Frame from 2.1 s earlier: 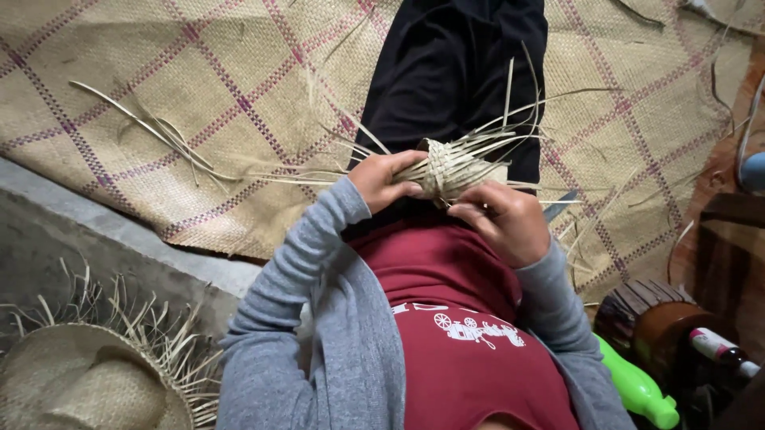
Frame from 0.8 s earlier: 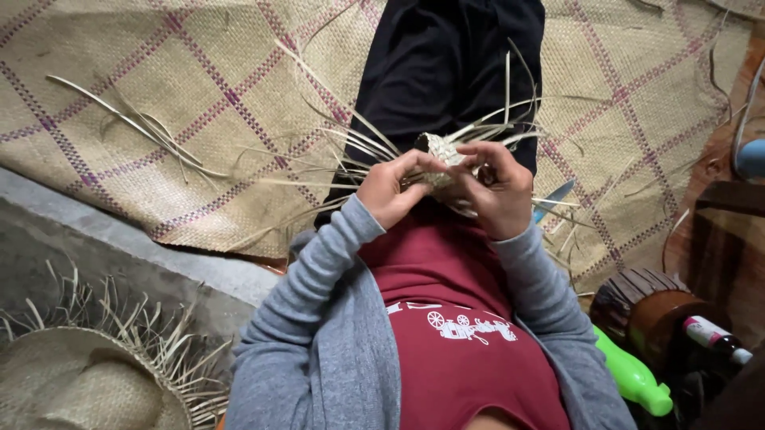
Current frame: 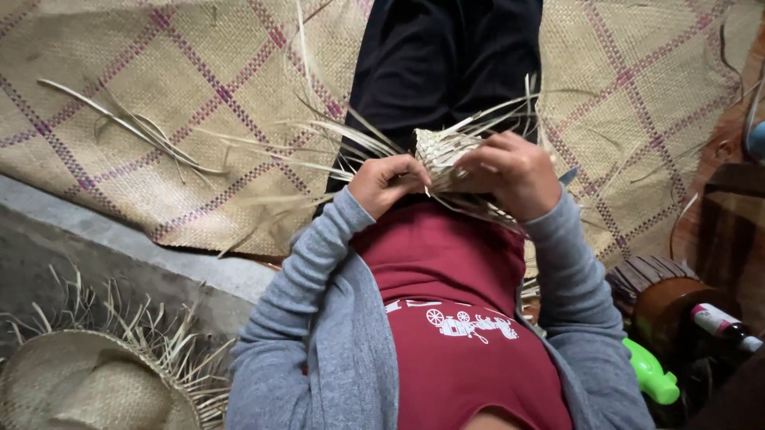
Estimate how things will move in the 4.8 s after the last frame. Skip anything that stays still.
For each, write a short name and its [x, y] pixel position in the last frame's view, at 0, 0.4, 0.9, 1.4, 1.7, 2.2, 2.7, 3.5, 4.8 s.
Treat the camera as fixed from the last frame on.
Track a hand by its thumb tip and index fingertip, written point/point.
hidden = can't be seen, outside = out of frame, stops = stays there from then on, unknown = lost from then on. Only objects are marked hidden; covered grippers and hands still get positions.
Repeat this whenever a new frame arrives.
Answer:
thin weaving pick with pale handle: hidden [513, 151] [506, 149] [505, 156] [494, 155] [489, 163] [483, 158] [486, 157] hidden
left hand: [425, 184]/[429, 182] [426, 181]/[428, 151] [424, 179]/[433, 140] [421, 176]/[431, 140] [421, 177]/[433, 143] [420, 187]/[429, 183] [427, 182]/[430, 181] [426, 185]/[427, 174] [418, 178]/[414, 182]
right hand: [462, 169]/[463, 164] [475, 158]/[469, 156] [472, 158]/[466, 160] [463, 163]/[464, 163] [454, 169]/[456, 168] [451, 170]/[456, 165] [446, 166]/[447, 159] [427, 172]/[437, 169] [451, 160]/[456, 155]

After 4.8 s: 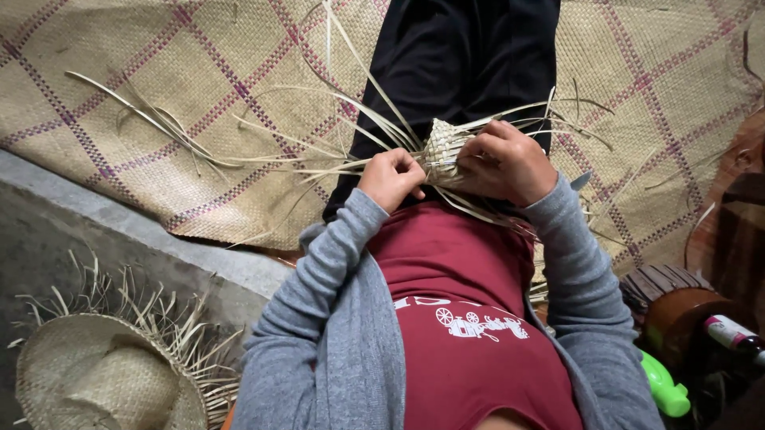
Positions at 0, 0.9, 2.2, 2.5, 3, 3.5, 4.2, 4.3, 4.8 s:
right hand: [462, 161]/[467, 155] [466, 163]/[470, 156] [450, 179]/[455, 158] [457, 181]/[455, 159] [466, 178]/[465, 162] [466, 168]/[468, 160] [473, 165]/[473, 165] [483, 159]/[480, 155] [449, 174]/[462, 165]

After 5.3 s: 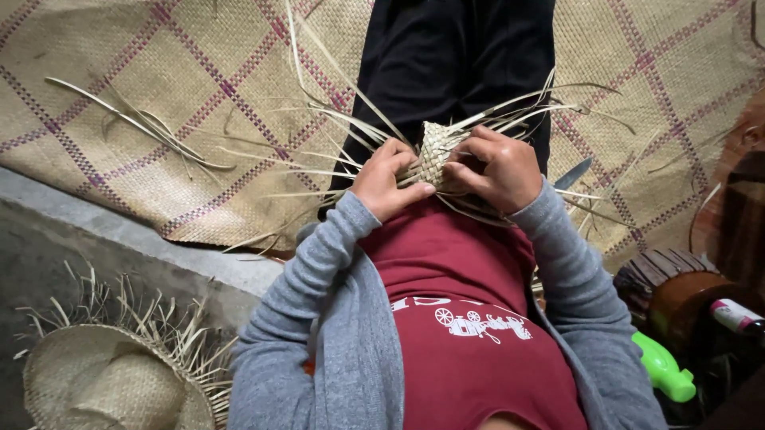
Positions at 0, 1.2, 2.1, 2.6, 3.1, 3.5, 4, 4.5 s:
left hand: [432, 192]/[416, 173] [438, 179]/[432, 174] [435, 179]/[429, 171] [430, 171]/[428, 172] [424, 170]/[427, 175] [422, 168]/[426, 176] [422, 166]/[427, 177] [425, 176]/[425, 175]

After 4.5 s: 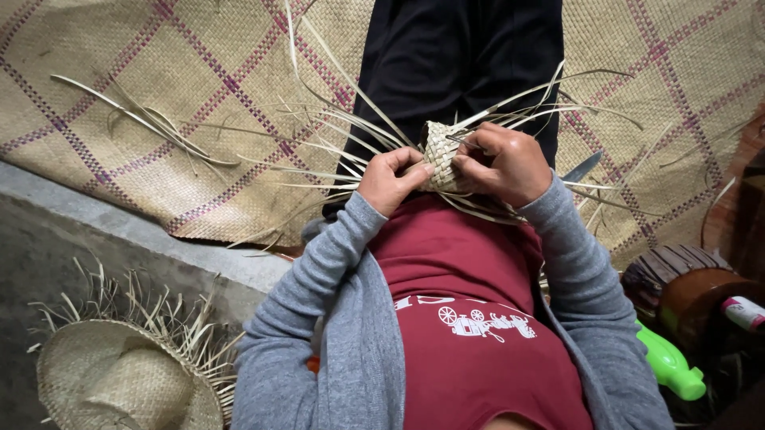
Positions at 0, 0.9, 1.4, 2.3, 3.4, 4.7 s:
thin weaving pick with pale handle: hidden hidden hidden [517, 158] [507, 149] [478, 154]
right hand: [458, 160]/[468, 154] [458, 159]/[469, 155] [456, 160]/[466, 148] [451, 185]/[465, 166] [461, 169]/[466, 164] [458, 169]/[466, 162]

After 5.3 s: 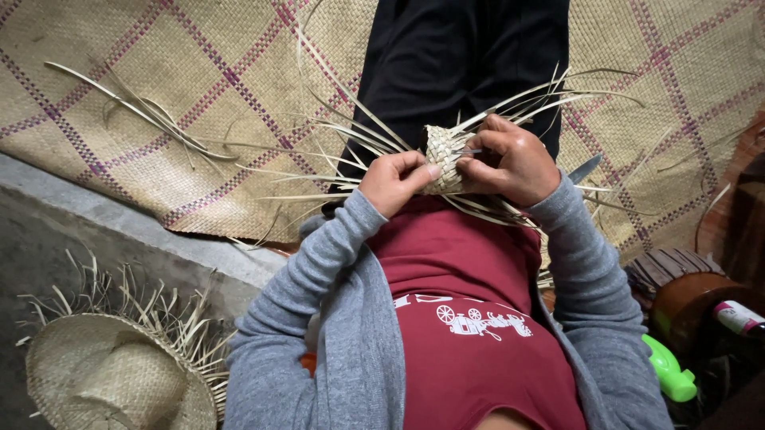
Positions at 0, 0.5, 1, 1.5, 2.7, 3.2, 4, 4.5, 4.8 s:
left hand: [434, 168]/[429, 181] [436, 174]/[426, 181] [432, 177]/[432, 172] [437, 184]/[431, 171] [431, 148]/[437, 155] [431, 150]/[437, 151] [426, 157]/[430, 156] [429, 169]/[429, 161] [428, 175]/[431, 169]

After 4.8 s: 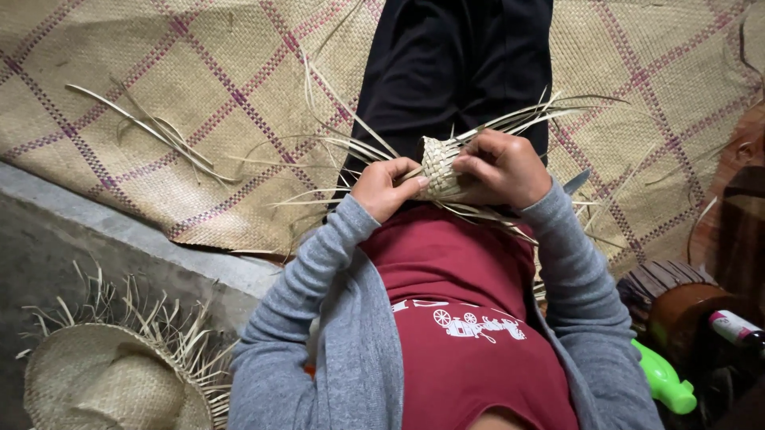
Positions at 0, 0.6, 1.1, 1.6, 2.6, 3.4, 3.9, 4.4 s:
small woven straw pouch with loose strands: [449, 170] [447, 171] [460, 160] [446, 154] [457, 161] stops
thin weaving pick with pale handle: hidden hidden [516, 195] [494, 158] [473, 216] [479, 218] stops
left hand: [425, 185]/[428, 179] [428, 184]/[425, 186] [428, 153]/[419, 155] [419, 171]/[414, 138] [419, 197]/[414, 191] [402, 189]/[406, 185] [411, 190]/[407, 189] [425, 197]/[419, 198]
right hand: [457, 167]/[464, 165] [454, 167]/[464, 160] [474, 183]/[458, 166] [460, 156]/[452, 133] [458, 216]/[438, 197] [463, 209]/[455, 202] [463, 211]/[453, 207] [460, 214]/[450, 209]

